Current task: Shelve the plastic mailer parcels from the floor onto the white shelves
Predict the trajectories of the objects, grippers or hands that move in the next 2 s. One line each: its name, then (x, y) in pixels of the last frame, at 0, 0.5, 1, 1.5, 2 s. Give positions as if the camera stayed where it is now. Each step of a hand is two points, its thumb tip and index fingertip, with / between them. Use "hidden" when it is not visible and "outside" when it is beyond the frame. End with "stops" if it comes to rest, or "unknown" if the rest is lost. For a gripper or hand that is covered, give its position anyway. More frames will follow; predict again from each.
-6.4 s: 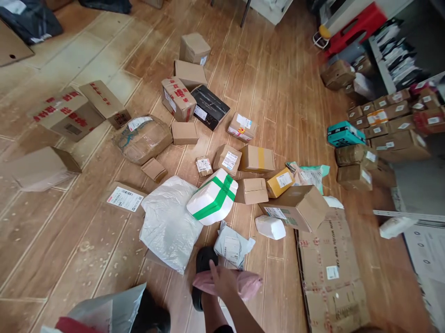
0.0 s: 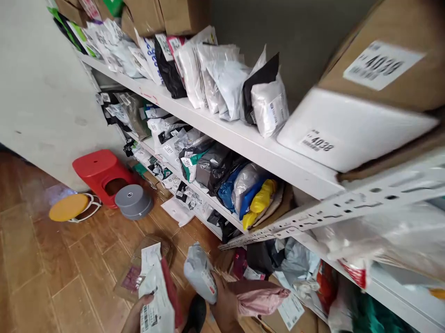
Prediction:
dusty pink plastic mailer: (257, 298) (235, 288) (227, 276) (228, 265) (219, 253)
light grey plastic mailer: (200, 272) (217, 254) (227, 249) (234, 229) (235, 223)
bunch of white and pink mailers: (159, 296) (184, 230) (220, 238) (220, 231) (220, 229)
left hand: (157, 296)/(163, 289) (194, 238)/(204, 233) (227, 234)/(232, 228) (218, 232)/(224, 223) (216, 229)/(224, 222)
right hand: (217, 302)/(210, 272) (217, 259)/(228, 260) (220, 255)/(232, 257) (228, 235)/(240, 235) (229, 225)/(239, 226)

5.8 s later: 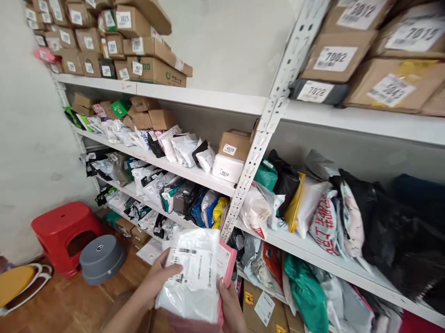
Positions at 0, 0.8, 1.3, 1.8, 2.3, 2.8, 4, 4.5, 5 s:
dusty pink plastic mailer: (191, 325) (237, 315) (221, 292) (209, 275) (180, 269) (186, 265) hidden (190, 184) (192, 183)
bunch of white and pink mailers: (195, 276) (202, 270) (194, 287) (184, 241) (196, 228) (207, 230) (199, 205) (201, 142) (208, 151)
left hand: (182, 266)/(178, 250) (190, 247)/(195, 243) (198, 269)/(197, 271) (181, 238)/(182, 225) (196, 209)/(191, 208) (191, 203)/(192, 200) (187, 213)/(194, 202) (201, 138)/(199, 134) (213, 140)/(209, 134)
right hand: (220, 277)/(214, 271) (225, 283)/(217, 268) (203, 293)/(206, 267) (209, 230)/(205, 228) (209, 234)/(205, 231) (224, 241)/(218, 238) unknown

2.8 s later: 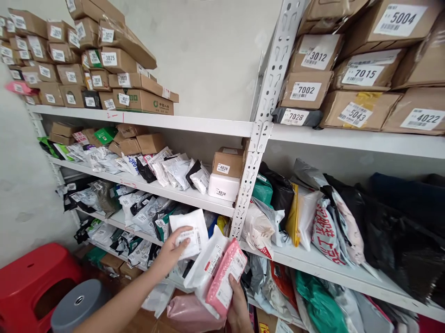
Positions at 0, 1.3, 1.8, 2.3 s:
dusty pink plastic mailer: (191, 314) hidden (187, 211) (189, 208)
bunch of white and pink mailers: (211, 264) (199, 235) (194, 165) (202, 172)
left hand: (191, 236)/(191, 229) (188, 248)/(193, 231) (194, 160)/(191, 156) (206, 160)/(201, 155)

